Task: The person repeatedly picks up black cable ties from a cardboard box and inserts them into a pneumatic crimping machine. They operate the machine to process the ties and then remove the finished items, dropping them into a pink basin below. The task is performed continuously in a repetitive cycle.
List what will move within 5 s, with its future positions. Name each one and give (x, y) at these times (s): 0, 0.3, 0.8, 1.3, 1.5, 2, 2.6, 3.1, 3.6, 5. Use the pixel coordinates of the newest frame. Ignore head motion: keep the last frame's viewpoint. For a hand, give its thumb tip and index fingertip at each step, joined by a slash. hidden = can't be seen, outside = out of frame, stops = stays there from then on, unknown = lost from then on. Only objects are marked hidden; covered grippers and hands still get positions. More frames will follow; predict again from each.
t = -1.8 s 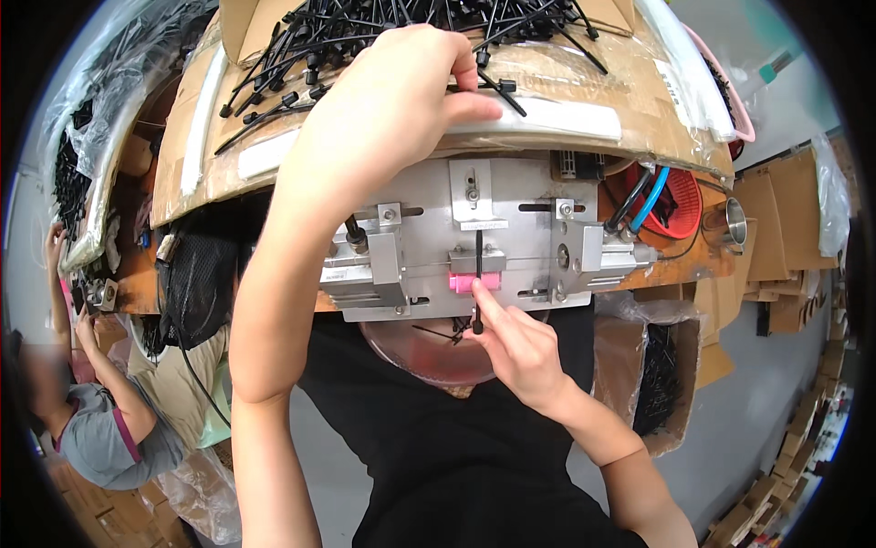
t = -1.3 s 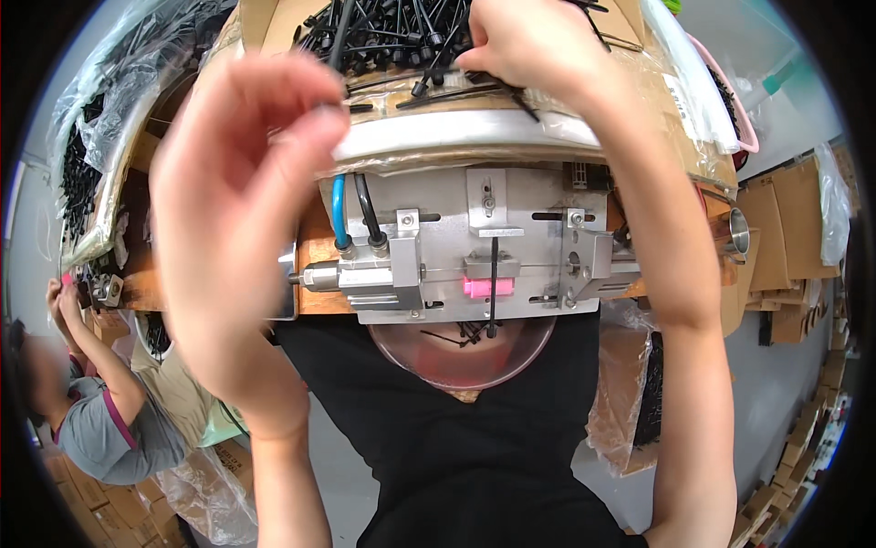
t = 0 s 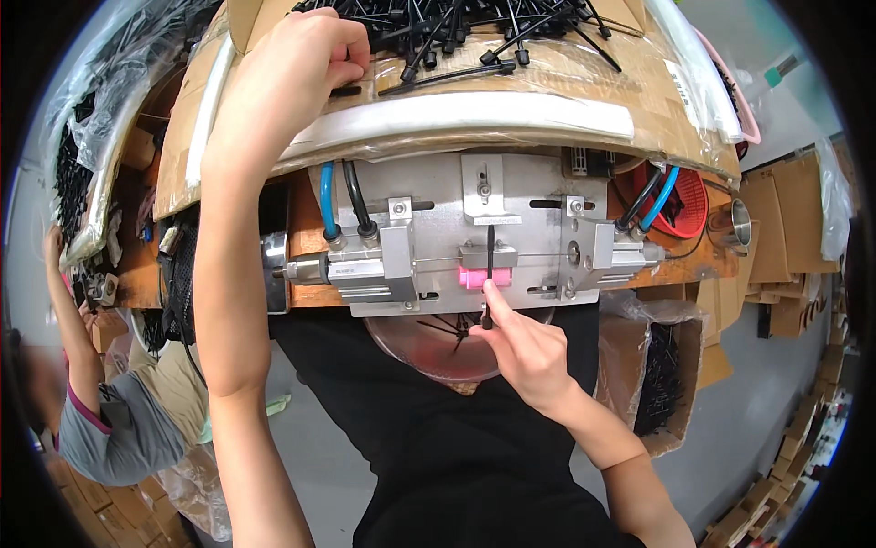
black cable tie: hidden hidden (419, 40) (473, 264) (491, 266) (485, 285) hidden hidden hidden hidden
black cable tie: (449, 78) (449, 78) (500, 72) (672, 54) (706, 92) (496, 283) (487, 312) hidden hidden hidden
black cable tie: hidden hidden hidden (430, 46) (430, 46) (426, 67) (423, 90) (493, 262) (485, 285) hidden
black cable tie: hidden hidden hidden (568, 38) (568, 38) (568, 38) (559, 65) (707, 36) (496, 282) hidden
left hand: (344, 66)/(352, 53) (339, 74)/(346, 57) (386, 63)/(393, 36) (461, 341)/(475, 276) (473, 337)/(493, 275) (424, 69)/(424, 45) (417, 107)/(431, 78) (474, 336)/(493, 273) (453, 53)/(460, 33) (384, 79)/(390, 67)
right hand: (478, 330)/(487, 284) (528, 272)/(534, 232) (560, 66)/(551, 59) (705, 103)/(677, 64) (727, 165)/(718, 126) (490, 337)/(498, 290) (589, 64)/(557, 41) (734, 100)/(714, 63) (486, 338)/(495, 287) (480, 330)/(486, 282)

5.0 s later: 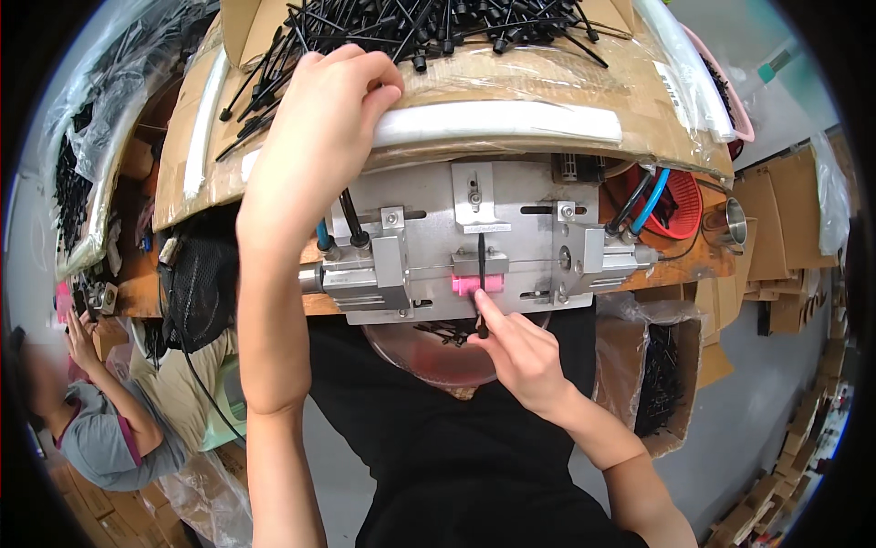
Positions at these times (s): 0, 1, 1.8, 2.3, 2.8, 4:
black cable tie: hidden hidden (391, 128) (485, 271) (476, 269) hidden
black cable tie: hidden hidden hidden hidden (612, 128) (484, 282)
left hand: (380, 91)/(385, 78) (469, 220)/(479, 159) (390, 158)/(394, 124) (465, 355)/(483, 293) (462, 340)/(481, 276) (404, 243)/(410, 224)
right hand: (476, 334)/(480, 288) (576, 167)/(594, 133) (457, 29)/(468, 17) (425, 47)/(420, 40) (571, 276)/(595, 245) (527, 27)/(532, 23)

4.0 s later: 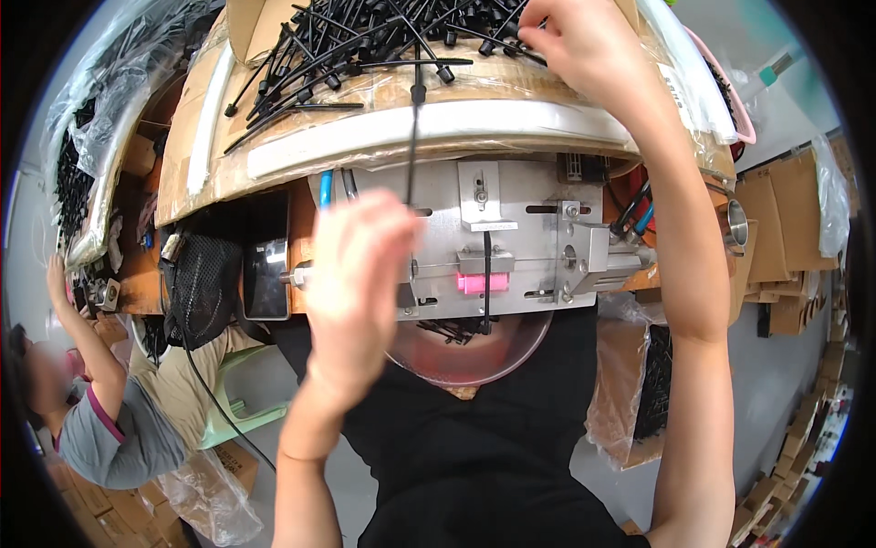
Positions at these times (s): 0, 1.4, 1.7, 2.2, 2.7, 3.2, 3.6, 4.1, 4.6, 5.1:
black cable tie: hidden (439, 42) (427, 146) (486, 265) hidden hidden hidden hidden hidden hidden
black cable tie: hidden (584, 54) (695, 58) (732, 147) (485, 281) (498, 277) hidden hidden hidden hidden
black cable tie: hidden hidden hidden hidden hidden (395, 148) (485, 266) (491, 283) hidden hidden
black cable tie: hidden hidden hidden hidden hidden hidden (628, 16) (506, 291) (484, 281) hidden
black cable tie: hidden hidden hidden hidden hidden hidden (489, 88) (508, 90) (458, 170) (487, 267)
left hand: (406, 242)/(412, 222) (408, 84)/(408, 66) (413, 262)/(438, 173) (477, 336)/(490, 275) (484, 63)/(457, 48) (400, 258)/(399, 160) (472, 338)/(485, 280) (428, 99)/(452, 82) (424, 281)/(459, 207) (481, 339)/(494, 279)
right hand: (529, 24)/(534, 19) (615, 67)/(615, 45) (710, 114)/(693, 75) (697, 233)/(713, 201) (475, 332)/(483, 279) (498, 30)/(505, 17) (625, 28)/(624, 17) (495, 347)/(505, 299) (520, 256)/(506, 200) (581, 39)/(560, 17)

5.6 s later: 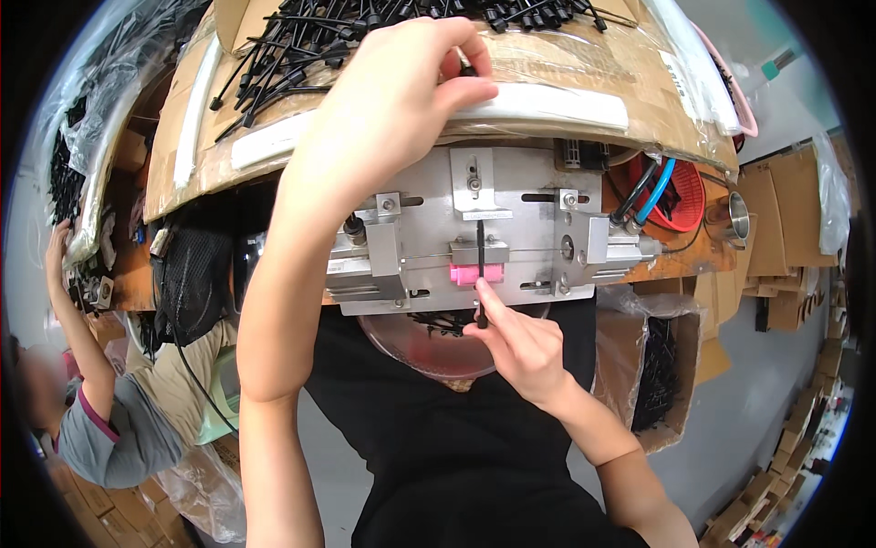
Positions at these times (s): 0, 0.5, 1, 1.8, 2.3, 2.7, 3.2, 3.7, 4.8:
black cable tie: (480, 271) (467, 259) hidden hidden hidden hidden hidden hidden hidden
black cable tie: (464, 64) (440, 251) (482, 257) hidden hidden hidden hidden hidden hidden
black cable tie: hidden hidden (528, 23) (486, 298) hidden hidden hidden hidden hidden
black cable tie: hidden hidden hidden hidden hidden hidden hidden (388, 66) (485, 253)
black cable tie: hidden hidden hidden hidden (556, 57) (556, 57) (556, 57) hidden (750, 113)
left hand: (470, 87)/(474, 62) (449, 336)/(459, 277) (465, 331)/(485, 269) (366, 52)/(376, 39) (357, 91)/(386, 32) (405, 52)/(425, 11) (390, 2)/outside (365, 68)/(381, 47) (474, 325)/(488, 259)
right hand: (468, 327)/(480, 278) (522, 332)/(516, 291) (529, 34)/(528, 28) (440, 22)/(431, 13) (582, 49)/(584, 32) outside (690, 32)/(689, 25) (526, 12)/(519, 10) (771, 196)/(757, 154)

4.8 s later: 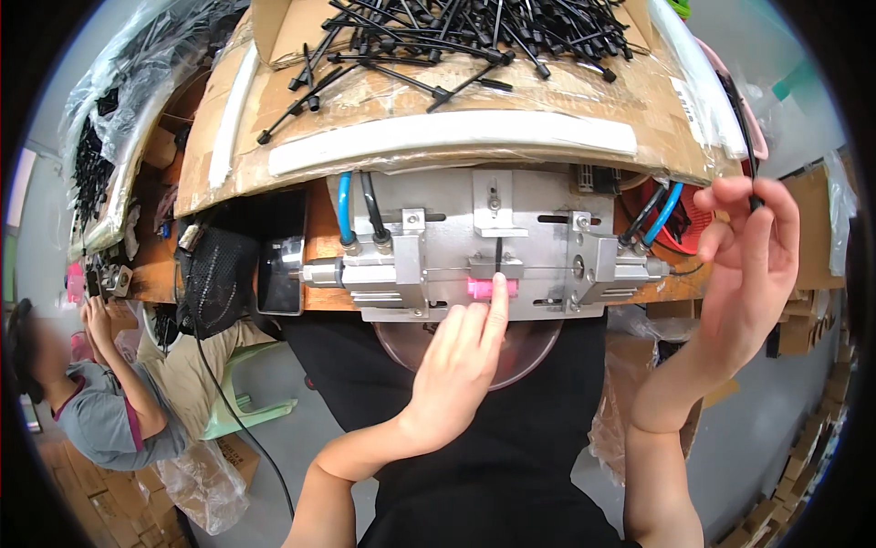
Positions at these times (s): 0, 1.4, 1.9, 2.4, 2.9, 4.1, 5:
black cable tie: (309, 77) (309, 77) (291, 90) (374, 40) (499, 272) hidden hidden
black cable tie: hidden hidden hidden outside (698, 96) (477, 345) hidden
black cable tie: hidden hidden hidden hidden hidden (366, 115) (423, 225)
left hand: (486, 337)/(501, 274) (483, 340)/(497, 287) (322, 113)/(309, 93) (365, 123)/(372, 90) (481, 343)/(502, 284) (393, 259)/(399, 236) (479, 351)/(495, 298)
right hand: (764, 211)/(751, 171) (571, 326)/(596, 278) (485, 54)/(489, 28) outside (751, 170)/(715, 124) (495, 16)/(510, 8) (471, 264)/(457, 234)

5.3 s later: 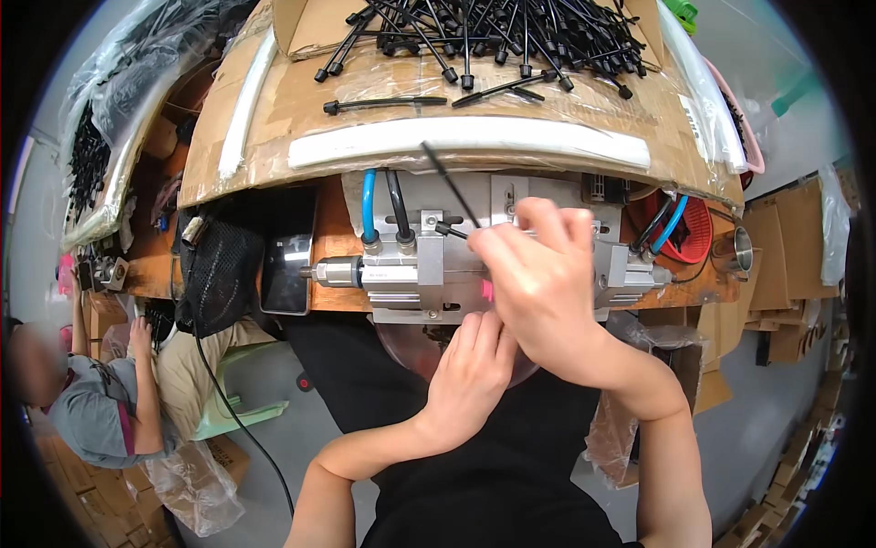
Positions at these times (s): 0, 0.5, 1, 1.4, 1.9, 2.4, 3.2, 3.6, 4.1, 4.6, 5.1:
black cable tie: hidden (510, 274) (500, 305) hidden hidden hidden hidden hidden hidden hidden hidden
black cable tie: (453, 188) (620, 32) (515, 299) (509, 287) hidden hidden hidden hidden hidden hidden hidden
black cable tie: (385, 103) (385, 103) (385, 103) (344, 124) (511, 277) (510, 290) hidden hidden hidden hidden hidden
black cable tie: hidden hidden hidden hidden hidden hidden (459, 240) (510, 274) (504, 313) hidden hidden
left hand: (492, 354)/(507, 315) (489, 344)/(512, 285) (336, 126)/(346, 112) (316, 161)/(332, 134) (490, 348)/(511, 289) (455, 168)/(469, 119) (452, 338)/(467, 258) (483, 351)/(512, 287) (455, 345)/(472, 264) (467, 58)/(474, 27) (388, 153)/(388, 131)
right hand: (495, 267)/(482, 248) (607, 46)/(612, 30) (501, 352)/(513, 310) (497, 348)/(512, 292) (556, 342)/(580, 296) (578, 197)/(584, 172) (584, 22)/(567, 2) (691, 62)/(684, 45) (506, 346)/(523, 302) (550, 265)/(542, 226) (523, 66)/(514, 54)

